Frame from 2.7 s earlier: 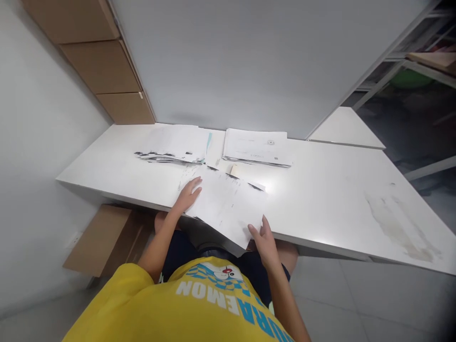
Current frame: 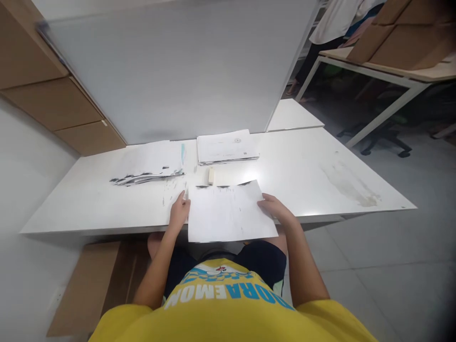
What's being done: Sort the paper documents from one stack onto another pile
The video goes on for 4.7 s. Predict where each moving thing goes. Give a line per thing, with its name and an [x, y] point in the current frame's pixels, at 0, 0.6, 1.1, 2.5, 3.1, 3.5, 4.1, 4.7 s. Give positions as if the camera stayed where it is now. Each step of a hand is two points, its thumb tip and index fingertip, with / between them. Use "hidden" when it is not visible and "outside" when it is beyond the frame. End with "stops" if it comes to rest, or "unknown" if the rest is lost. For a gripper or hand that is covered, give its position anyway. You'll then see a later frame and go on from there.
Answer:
white paper set with black-marked edge: [229, 212] [247, 204] [249, 207] [244, 155] [227, 151] stops
left hand: [190, 198]/[186, 191] [199, 200]/[199, 193] [203, 190]/[215, 182] [210, 186]/[211, 179] [210, 190]/[211, 182] [209, 187]/[210, 179] [214, 189]/[214, 183] [168, 169]/[157, 165]
right hand: [257, 201]/[256, 199] [277, 200]/[277, 197] [276, 200]/[275, 197] [272, 157]/[273, 156] [246, 158]/[249, 153] [244, 160]/[242, 164] [248, 169]/[243, 167] [252, 173]/[245, 169]

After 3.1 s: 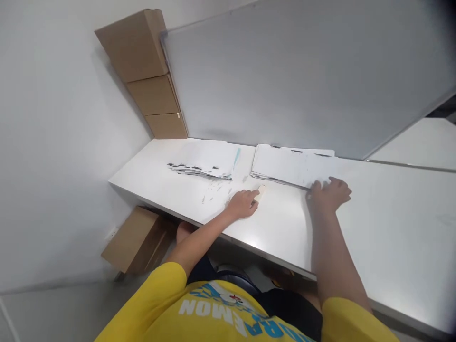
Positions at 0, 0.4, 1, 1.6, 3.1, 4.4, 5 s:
white paper set with black-marked edge: [203, 156] [203, 156] [203, 156] [203, 156] [205, 150] [184, 195] [207, 204]
left hand: [256, 202]/[259, 194] [256, 199]/[259, 191] [261, 203]/[263, 197] [218, 166]/[209, 158] [218, 161]/[214, 154] [188, 216]/[192, 208] [212, 230]/[223, 223]
right hand: [319, 183]/[327, 177] [316, 184]/[310, 187] [316, 197]/[310, 192] [321, 204]/[312, 195] [320, 200]/[312, 193] [275, 212]/[266, 210] [265, 208]/[258, 199]

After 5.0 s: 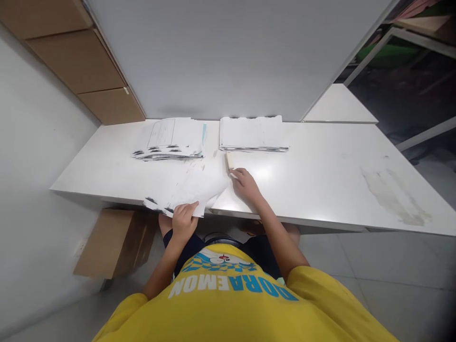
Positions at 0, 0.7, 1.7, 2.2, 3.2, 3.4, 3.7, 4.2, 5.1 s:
white paper set with black-marked edge: [184, 188] [192, 191] [232, 185] [242, 177] [245, 180] [247, 179] [253, 198] [262, 195] [269, 188]
left hand: [193, 212]/[202, 203] [203, 219]/[213, 208] [183, 194]/[177, 175] [205, 172]/[190, 155] [203, 177]/[199, 171] [201, 177]/[200, 181] [209, 185]/[206, 171] [221, 179]/[221, 171] [227, 175]/[234, 166]
right hand: [235, 179]/[228, 173] [223, 214]/[216, 216] [265, 206]/[259, 207] [271, 195]/[267, 193] [276, 195]/[274, 191] [281, 195]/[280, 191] [290, 203]/[288, 192] [302, 202]/[299, 191] [310, 196]/[305, 187]

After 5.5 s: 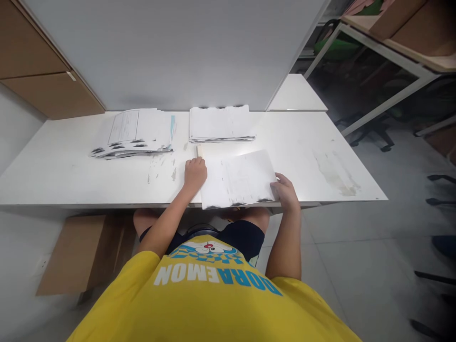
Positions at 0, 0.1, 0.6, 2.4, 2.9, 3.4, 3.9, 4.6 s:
white paper set with black-marked edge: [237, 180] [237, 179] [245, 154] [220, 126] stops
paper sheet with printed rectangular border: [131, 128] [131, 128] [131, 128] [131, 128] [131, 128] [128, 132] [135, 144] [204, 196]
left hand: [200, 166]/[205, 164] [200, 166]/[205, 163] [199, 165]/[202, 160] [148, 150]/[148, 140] [156, 148]/[146, 138] [149, 143]/[144, 137] [154, 157]/[159, 151] [166, 165]/[165, 153]
right hand: [271, 185]/[269, 176] [271, 184]/[269, 176] [277, 170]/[279, 161] [255, 161]/[257, 156] [254, 161]/[255, 157] [253, 162]/[253, 158] [255, 162]/[252, 161] [234, 203]/[233, 196]

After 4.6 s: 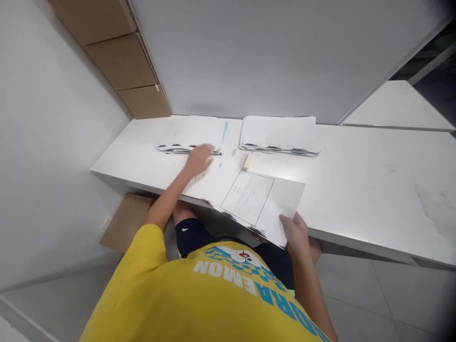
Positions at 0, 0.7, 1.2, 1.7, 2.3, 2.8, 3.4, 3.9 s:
paper sheet with printed rectangular border: [249, 199] [257, 208] [258, 208] [245, 206] hidden hidden hidden hidden
white paper sheet with faint print: [192, 132] [194, 131] [192, 132] [194, 153] [233, 199] [248, 194] [258, 195] [253, 199]
left hand: [214, 161]/[215, 151] [194, 143]/[190, 135] [187, 137]/[188, 134] [194, 150]/[196, 148] [239, 229]/[250, 221] [207, 175]/[205, 168] [210, 175]/[208, 165] [214, 180]/[213, 182]
right hand: [280, 215]/[279, 208] [289, 226]/[289, 219] [290, 225]/[291, 219] [276, 224]/[277, 218] [264, 211]/[260, 208] [279, 212]/[278, 210] [295, 203]/[289, 202] [289, 208]/[288, 209]

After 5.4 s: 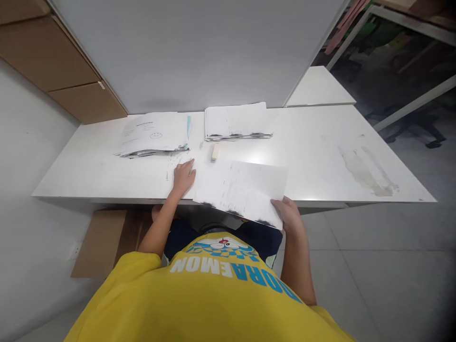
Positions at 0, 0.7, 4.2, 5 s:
white paper sheet with faint print: [239, 191] [239, 192] [234, 126] [234, 126]
white document with title and round stamp: [153, 133] [153, 133] [150, 135] [168, 173]
small cream stapler: [215, 153] [216, 151] [219, 166] [219, 166]
left hand: [194, 171]/[195, 160] [219, 150]/[223, 146] [176, 145]/[168, 135] [199, 188]/[199, 192]
right hand: [271, 201]/[270, 197] [270, 203]/[270, 199] [281, 157]/[279, 157] [265, 164]/[261, 166]

